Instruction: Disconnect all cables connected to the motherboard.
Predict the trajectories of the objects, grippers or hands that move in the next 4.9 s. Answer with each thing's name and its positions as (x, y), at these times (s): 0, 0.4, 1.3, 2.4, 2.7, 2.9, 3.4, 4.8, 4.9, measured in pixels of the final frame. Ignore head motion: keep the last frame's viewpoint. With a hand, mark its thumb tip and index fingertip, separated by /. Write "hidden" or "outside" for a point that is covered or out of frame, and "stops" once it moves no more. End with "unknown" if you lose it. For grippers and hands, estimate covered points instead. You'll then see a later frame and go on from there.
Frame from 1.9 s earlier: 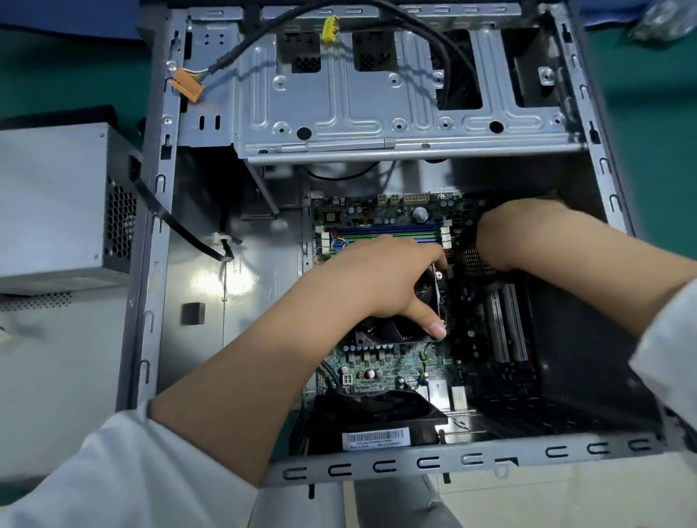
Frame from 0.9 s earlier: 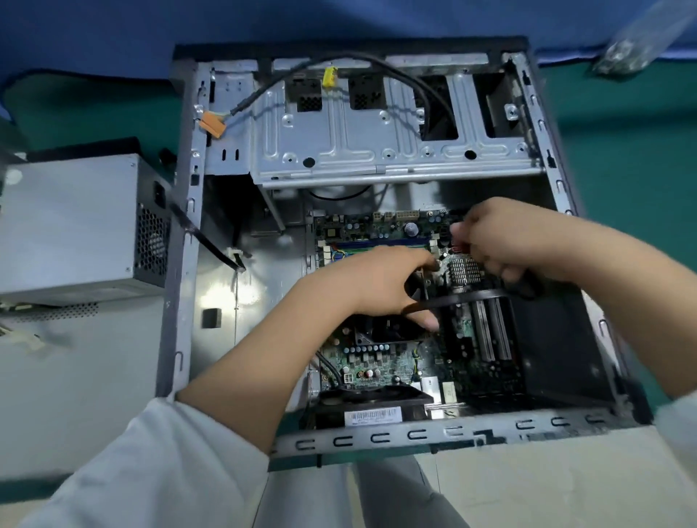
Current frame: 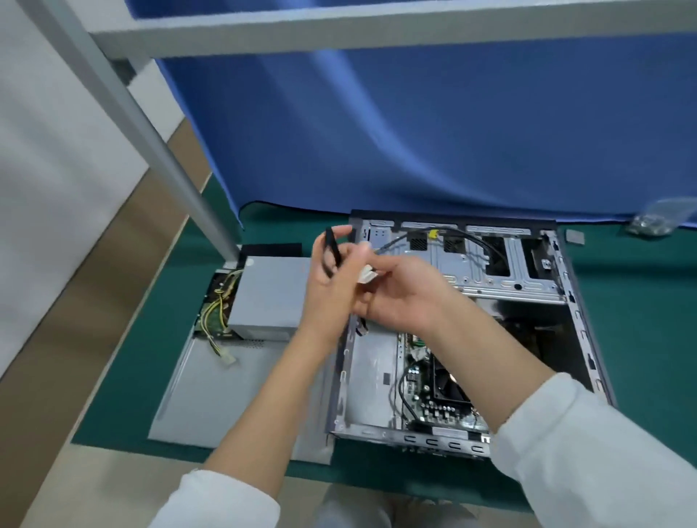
black SATA cable with white label: (343, 261) (322, 269) (339, 311) (328, 310) (328, 306) stops
left hand: (369, 245)/(358, 234) (311, 230)/(343, 242) (336, 289)/(317, 264) (311, 304)/(320, 286) (351, 286)/(365, 283) (416, 325)/(419, 328) (420, 329)/(407, 336) (378, 369)/(378, 366) (383, 361)/(386, 350)
right hand: (354, 263)/(341, 254) (321, 270)/(320, 262) (418, 273)/(422, 269) (430, 287)/(421, 274) (481, 322)/(465, 319) (497, 343)/(497, 337) (488, 345)/(498, 352) (428, 345)/(431, 352) (427, 344)/(431, 349)

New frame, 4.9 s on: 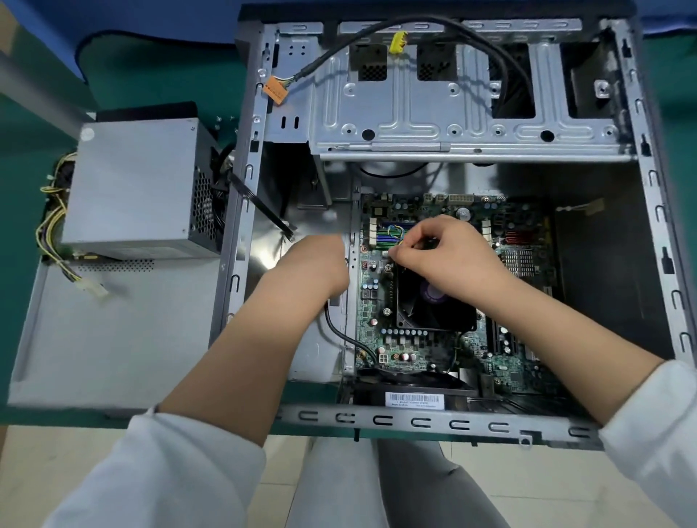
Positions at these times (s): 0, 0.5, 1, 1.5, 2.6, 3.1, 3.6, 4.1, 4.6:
slim silver screwdriver: (392, 147) (392, 147) (392, 147) (387, 150) (428, 184) (397, 186) (398, 185) (391, 187) hidden
left hand: (326, 275)/(332, 258) (360, 246)/(362, 235) (346, 250)/(362, 238) (345, 251)/(360, 240) (370, 254)/(354, 233) (363, 256)/(354, 232) (367, 254)/(355, 234) (365, 257)/(356, 237) (363, 261)/(364, 258)
right hand: (387, 247)/(394, 255) (427, 240)/(416, 243) (427, 231)/(410, 223) (398, 146)/(405, 137) (406, 190)/(404, 191) (396, 189)/(386, 187) (389, 187)/(383, 188) (377, 189)/(385, 187) (397, 200)/(375, 185)

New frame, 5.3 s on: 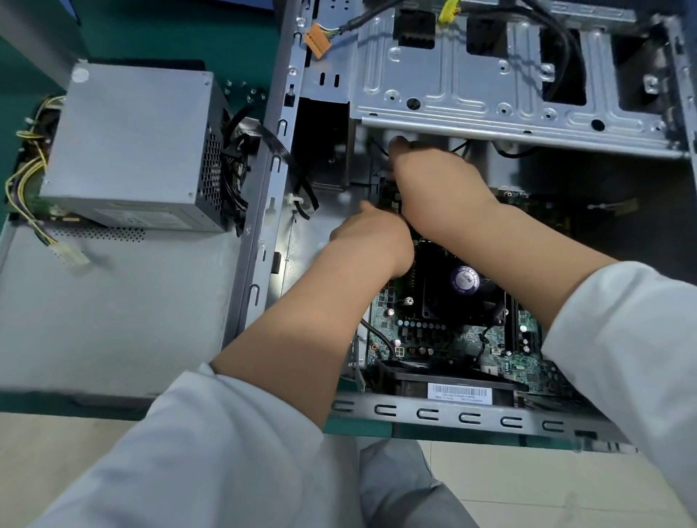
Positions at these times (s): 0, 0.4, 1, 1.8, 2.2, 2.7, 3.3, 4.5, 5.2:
slim silver screwdriver: hidden hidden hidden hidden hidden hidden hidden (468, 193) (479, 37)
small metal screw: hidden hidden hidden hidden hidden hidden hidden (425, 190) (389, 80)
right hand: (418, 180)/(402, 158) (411, 164)/(403, 146) (405, 163)/(410, 145) (404, 159)/(409, 143) (399, 156)/(410, 147) (413, 161)/(408, 147) (401, 156)/(407, 157) (490, 188)/(489, 187) outside/(476, 18)

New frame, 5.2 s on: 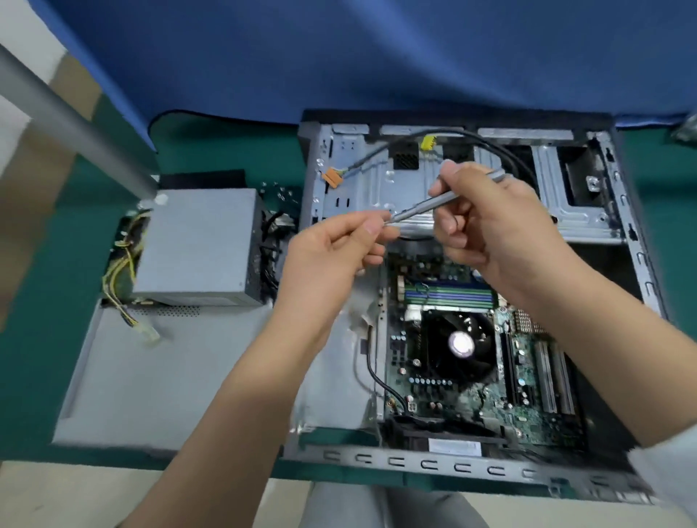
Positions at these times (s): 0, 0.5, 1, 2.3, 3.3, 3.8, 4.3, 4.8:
slim silver screwdriver: (441, 199) (411, 147) (407, 158) (546, 277) (541, 257) (535, 258) hidden hidden
small metal screw: (384, 223) (247, 168) hidden hidden hidden hidden hidden hidden
left hand: (377, 222)/(389, 217) (243, 164)/(249, 161) (276, 200)/(263, 189) (322, 224)/(302, 227) stops
right hand: (443, 167)/(437, 193) (393, 147)/(387, 156) (393, 148)/(386, 159) (538, 259)/(527, 272) (538, 259)/(533, 266) (518, 254)/(522, 264) (535, 281)/(521, 265) (522, 264)/(530, 267)

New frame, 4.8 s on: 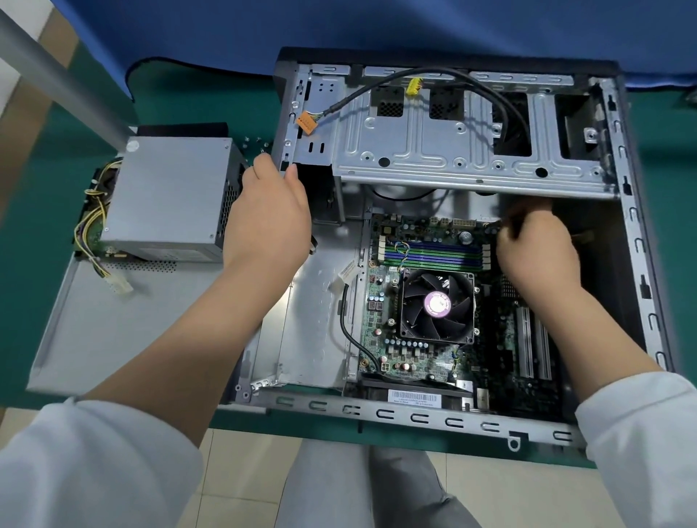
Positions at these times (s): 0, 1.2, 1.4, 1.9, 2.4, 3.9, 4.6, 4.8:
slim silver screwdriver: hidden hidden hidden hidden hidden hidden (535, 229) (546, 241)
right hand: (508, 223)/(518, 227) (517, 217)/(520, 222) (512, 220)/(516, 225) (512, 221)/(511, 221) (514, 214)/(522, 237) (507, 225)/(499, 233) (515, 223)/(514, 222) (526, 235)/(525, 230)

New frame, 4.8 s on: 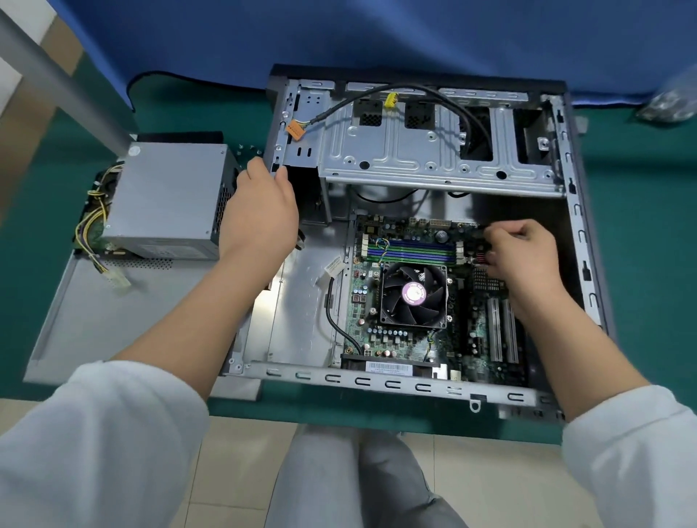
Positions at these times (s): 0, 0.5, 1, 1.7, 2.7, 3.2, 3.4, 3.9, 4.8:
slim silver screwdriver: (506, 236) (511, 265) (514, 257) (515, 256) (287, 125) (279, 122) (329, 81) (352, 90) (357, 105)
small metal screw: hidden hidden hidden hidden (254, 133) (246, 131) (228, 122) hidden hidden
left hand: (279, 166)/(261, 172) (383, 240)/(389, 228) (450, 217)/(457, 209) (453, 221)/(455, 219) (254, 136)/(259, 136) (245, 135)/(247, 134) (224, 118)/(223, 119) (242, 136)/(230, 132) (245, 137)/(253, 143)
right hand: (490, 232)/(488, 227) (495, 258)/(489, 252) (507, 242)/(496, 242) (501, 241)/(489, 241) (253, 141)/(237, 125) (247, 132)/(239, 126) (311, 105)/(305, 95) (345, 124)/(337, 121) (347, 127)/(336, 115)

